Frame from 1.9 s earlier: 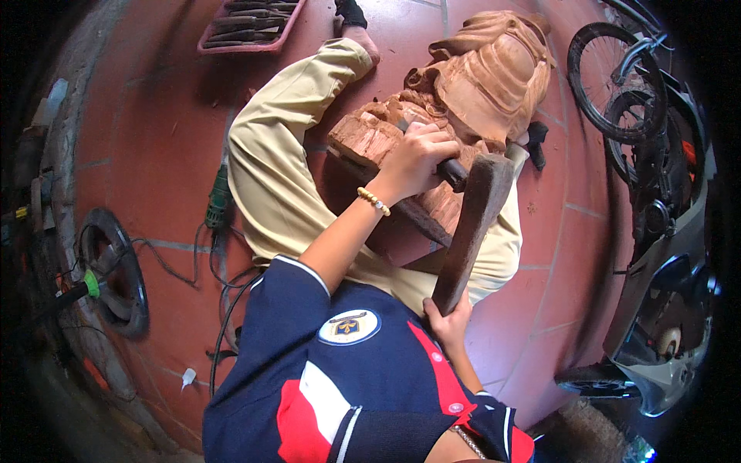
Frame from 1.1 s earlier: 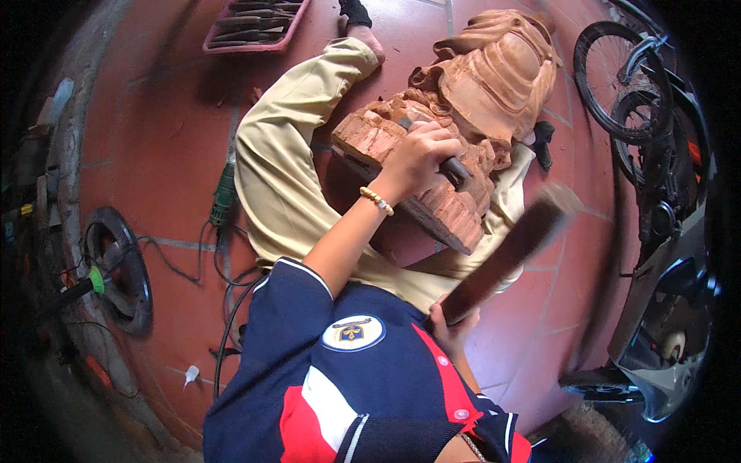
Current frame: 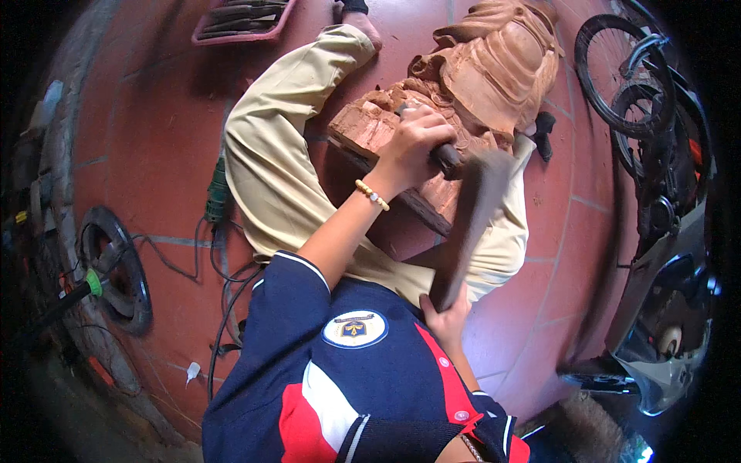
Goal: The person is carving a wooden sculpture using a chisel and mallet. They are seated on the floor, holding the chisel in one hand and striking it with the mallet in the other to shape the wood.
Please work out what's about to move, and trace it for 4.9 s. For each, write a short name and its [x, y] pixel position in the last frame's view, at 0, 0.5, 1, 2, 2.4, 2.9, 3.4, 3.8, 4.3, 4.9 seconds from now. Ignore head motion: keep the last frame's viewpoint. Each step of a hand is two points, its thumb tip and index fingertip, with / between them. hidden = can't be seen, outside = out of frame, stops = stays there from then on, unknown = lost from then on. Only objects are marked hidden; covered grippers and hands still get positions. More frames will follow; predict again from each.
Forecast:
dark-handled carving chisel: [433, 142] [433, 143] [433, 143] [427, 136] [425, 142] [429, 140] [412, 138] [445, 163] [428, 143] [424, 139]
long wooden club mallet: [470, 229] [497, 243] [480, 222] [471, 225] [475, 224] [510, 234] [493, 241] [533, 273] [573, 304] [563, 277]
left hand: [452, 149]/[448, 143] [450, 151]/[450, 145] [455, 152]/[453, 143] [453, 150]/[450, 143] [446, 156]/[451, 145] [448, 147]/[451, 137] [446, 141]/[438, 142] [465, 184]/[467, 176] [445, 159]/[448, 148] [444, 147]/[446, 142]
right hand: [421, 295]/[446, 278] [425, 297]/[453, 279] [428, 289]/[444, 274] [427, 291]/[449, 274] [430, 292]/[451, 274] [442, 293]/[460, 282] [433, 303]/[453, 285] [452, 307]/[463, 303] [466, 316]/[499, 289] [470, 295]/[488, 282]

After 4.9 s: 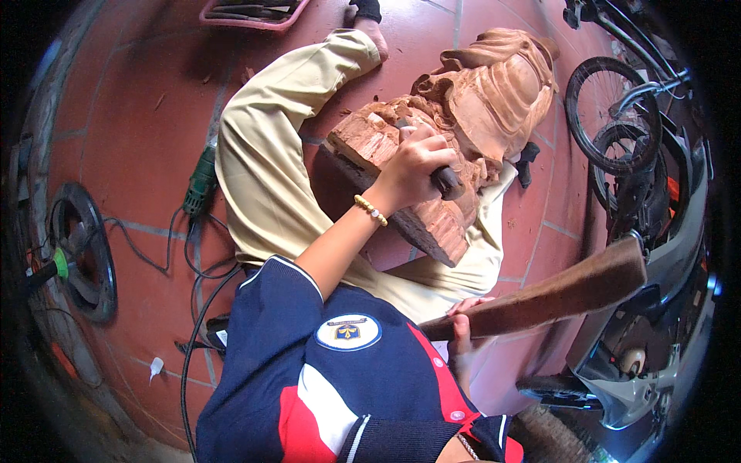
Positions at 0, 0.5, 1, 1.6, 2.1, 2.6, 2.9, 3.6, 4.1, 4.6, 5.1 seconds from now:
dark-handled carving chisel: [433, 163] [434, 163] [436, 166] [394, 181] [394, 181] [394, 181] [394, 181] [394, 181] [394, 181] [394, 181] [434, 176]
long wooden club mallet: [538, 301] [547, 324] [481, 262] [394, 281] [409, 243] [451, 333] [407, 240] [488, 375] [497, 357] [528, 279] [512, 297]
left hand: [444, 170]/[447, 166] [444, 175]/[448, 167] [438, 168]/[447, 164] [301, 347]/[309, 293] [307, 311]/[317, 270] [330, 309]/[344, 284] [333, 313]/[334, 285] [402, 316]/[418, 293] [398, 331]/[420, 300] [384, 173]/[395, 138] [428, 185]/[453, 163]
right hand: [452, 311]/[469, 301] [465, 329]/[497, 306] [418, 310]/[437, 302] [340, 283]/[347, 274] [327, 267]/[344, 257] [356, 312]/[392, 299] [344, 262]/[352, 258] [455, 368]/[488, 331] [467, 346]/[490, 316] [453, 305]/[471, 301] [447, 310]/[465, 298]

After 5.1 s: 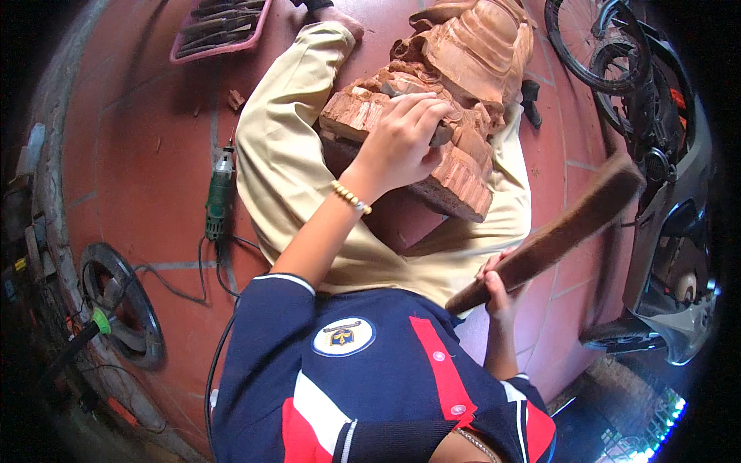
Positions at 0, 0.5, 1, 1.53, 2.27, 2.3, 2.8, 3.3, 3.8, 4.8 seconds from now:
dark-handled carving chisel: [417, 116] [419, 113] [417, 111] [417, 112] [421, 114] [421, 115] [417, 111] [416, 110] [428, 113] [451, 128]
long wooden club mallet: [553, 237] [512, 222] [505, 217] [522, 252] [491, 210] [498, 232] [531, 253] [490, 187] [498, 202] [472, 199]
left hand: [430, 141]/[445, 110] [435, 116]/[433, 108] [415, 119]/[424, 110] [414, 122]/[424, 110] [421, 124]/[424, 115] [419, 125]/[425, 115] [413, 124]/[421, 113] [417, 125]/[424, 113] [418, 125]/[424, 113] [414, 111]/[409, 112]
right hand: [489, 269]/[505, 252] [463, 280]/[477, 269] [509, 246]/[528, 227] [509, 219]/[529, 199] [515, 215]/[530, 197] [514, 218]/[530, 200] [522, 204]/[539, 191] [516, 207]/[527, 191] [494, 244]/[510, 232] [484, 245]/[499, 236]

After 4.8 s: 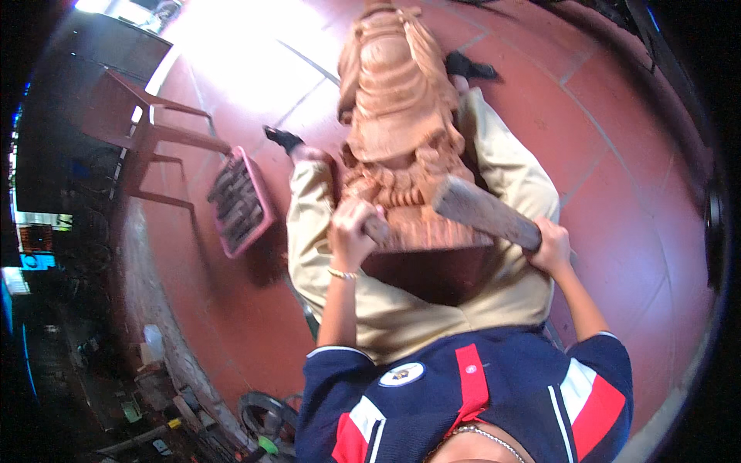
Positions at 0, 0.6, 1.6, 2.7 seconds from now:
dark-handled carving chisel: [370, 225] [307, 198] [334, 215] [339, 213]
left hand: [372, 207]/[368, 212] [316, 173]/[319, 184] [323, 206]/[327, 203] [348, 215]/[321, 205]

